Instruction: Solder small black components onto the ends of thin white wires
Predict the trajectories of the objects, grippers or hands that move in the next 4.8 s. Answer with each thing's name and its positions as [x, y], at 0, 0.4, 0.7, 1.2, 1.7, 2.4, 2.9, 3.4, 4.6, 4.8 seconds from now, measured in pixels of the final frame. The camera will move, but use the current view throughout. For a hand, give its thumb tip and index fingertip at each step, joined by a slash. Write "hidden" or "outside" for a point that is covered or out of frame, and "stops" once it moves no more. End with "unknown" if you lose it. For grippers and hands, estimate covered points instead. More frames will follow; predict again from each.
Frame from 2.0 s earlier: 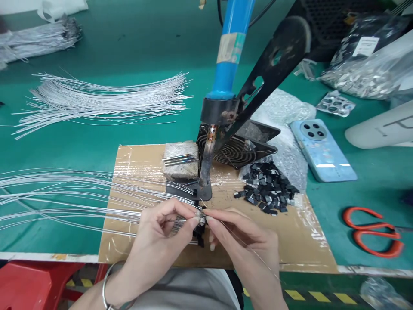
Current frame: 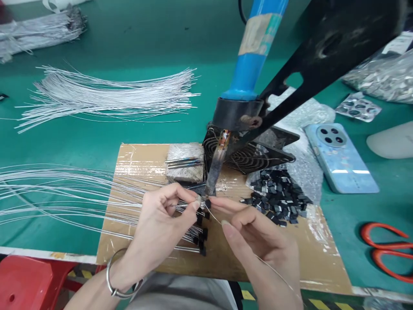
thin silver solder wire: [254, 255] [254, 247] [255, 246] [255, 247] [256, 248] [254, 246] stops
right hand: [224, 218]/[229, 238] [222, 213]/[231, 231] [225, 214]/[234, 232] [225, 213]/[233, 232] [225, 213]/[231, 228] stops

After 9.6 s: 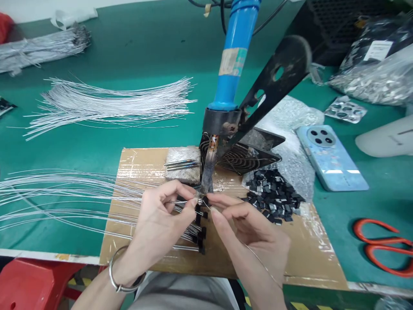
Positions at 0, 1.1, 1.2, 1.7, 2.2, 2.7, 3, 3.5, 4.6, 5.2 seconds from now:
thin silver solder wire: [244, 245] [243, 243] [243, 243] [326, 241] [316, 250] [308, 237] [304, 236] [301, 236] [245, 274] [252, 247]
small black connector: [205, 200] [204, 200] [205, 200] [205, 215] stops
small bunch of thin white wires: hidden hidden hidden hidden hidden hidden [110, 125] [64, 150] [87, 217] [103, 205]
left hand: [195, 202]/[194, 206] [195, 203]/[195, 207] [196, 202]/[195, 206] [188, 208]/[186, 213] [185, 216]/[191, 218] [138, 134]/[145, 136] [138, 128]/[144, 130] [107, 152]/[106, 159] [136, 238]/[134, 247] [45, 155]/[43, 165]
right hand: [215, 211]/[217, 225] [213, 210]/[216, 223] [212, 210]/[216, 223] [340, 218]/[282, 202] [319, 220]/[281, 224] [306, 212]/[276, 219] [298, 210]/[276, 219] [293, 213]/[279, 223] [197, 249]/[198, 263] [225, 237]/[227, 250]

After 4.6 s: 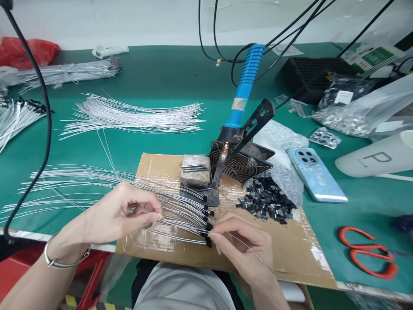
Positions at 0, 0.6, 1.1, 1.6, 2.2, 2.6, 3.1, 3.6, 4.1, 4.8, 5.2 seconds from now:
thin silver solder wire: [248, 248] [254, 238] [248, 240] [253, 232] [242, 223] [244, 226] [243, 229] [243, 227] [244, 226] stops
small bunch of thin white wires: [126, 196] [131, 193] [132, 195] [134, 203] stops
left hand: [162, 217]/[159, 226] [88, 150]/[82, 158] [205, 226]/[214, 229] [206, 216]/[205, 226] [208, 219]/[206, 230] [207, 214]/[202, 225] [208, 212]/[205, 225] [208, 214]/[203, 227] stops
right hand: [209, 232]/[211, 241] [231, 230]/[233, 241] [218, 224]/[217, 233] [254, 212]/[226, 218] [213, 221]/[215, 235] [233, 213]/[224, 218] [217, 217]/[211, 215] [218, 216]/[214, 219] [218, 216]/[212, 220] stops

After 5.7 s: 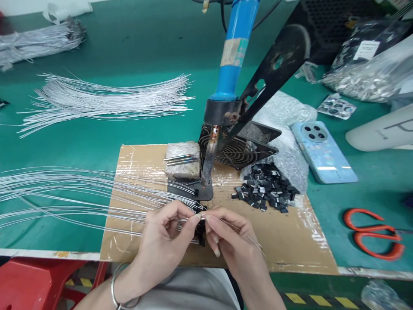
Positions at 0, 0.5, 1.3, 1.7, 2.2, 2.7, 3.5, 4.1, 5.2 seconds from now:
thin silver solder wire: [240, 232] [239, 231] [239, 234] [240, 234] [241, 236] [242, 233] [241, 235] [259, 236] [257, 241]
small black connector: hidden hidden hidden hidden hidden hidden hidden [236, 197] [212, 214]
left hand: [195, 215]/[194, 231] [196, 213]/[196, 229] [197, 213]/[197, 227] [193, 211]/[193, 223] [195, 214]/[197, 225] [196, 220]/[197, 230] [195, 217]/[196, 227] [192, 212]/[195, 215] [197, 215]/[198, 224]
right hand: [209, 216]/[202, 217] [210, 215]/[204, 218] [209, 215]/[204, 219] [209, 215]/[202, 215] [207, 218]/[201, 218] [209, 220]/[205, 226] [210, 218]/[204, 220] [236, 197]/[236, 193] [216, 213]/[212, 211]

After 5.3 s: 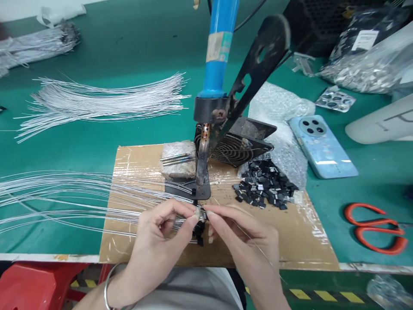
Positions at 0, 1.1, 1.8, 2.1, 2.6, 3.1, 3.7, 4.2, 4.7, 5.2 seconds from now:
thin silver solder wire: [250, 240] [242, 244] [242, 228] [243, 224] [244, 225] [242, 225] [240, 227] stops
small bunch of thin white wires: [105, 213] [106, 205] [106, 194] [106, 193] [106, 192] [104, 193] stops
small black connector: [206, 214] [205, 210] [201, 192] stops
left hand: [194, 217]/[196, 226] [196, 209]/[196, 217] [194, 194]/[193, 198] [195, 189]/[194, 195] [194, 189]/[193, 195] [193, 189]/[194, 194] [193, 191]/[194, 195] stops
right hand: [210, 214]/[205, 210] [232, 215]/[224, 218] [218, 203]/[226, 221] [218, 201]/[225, 218] [216, 200]/[225, 217] [217, 199]/[223, 216] [217, 200]/[224, 218] [216, 200]/[222, 218] stops

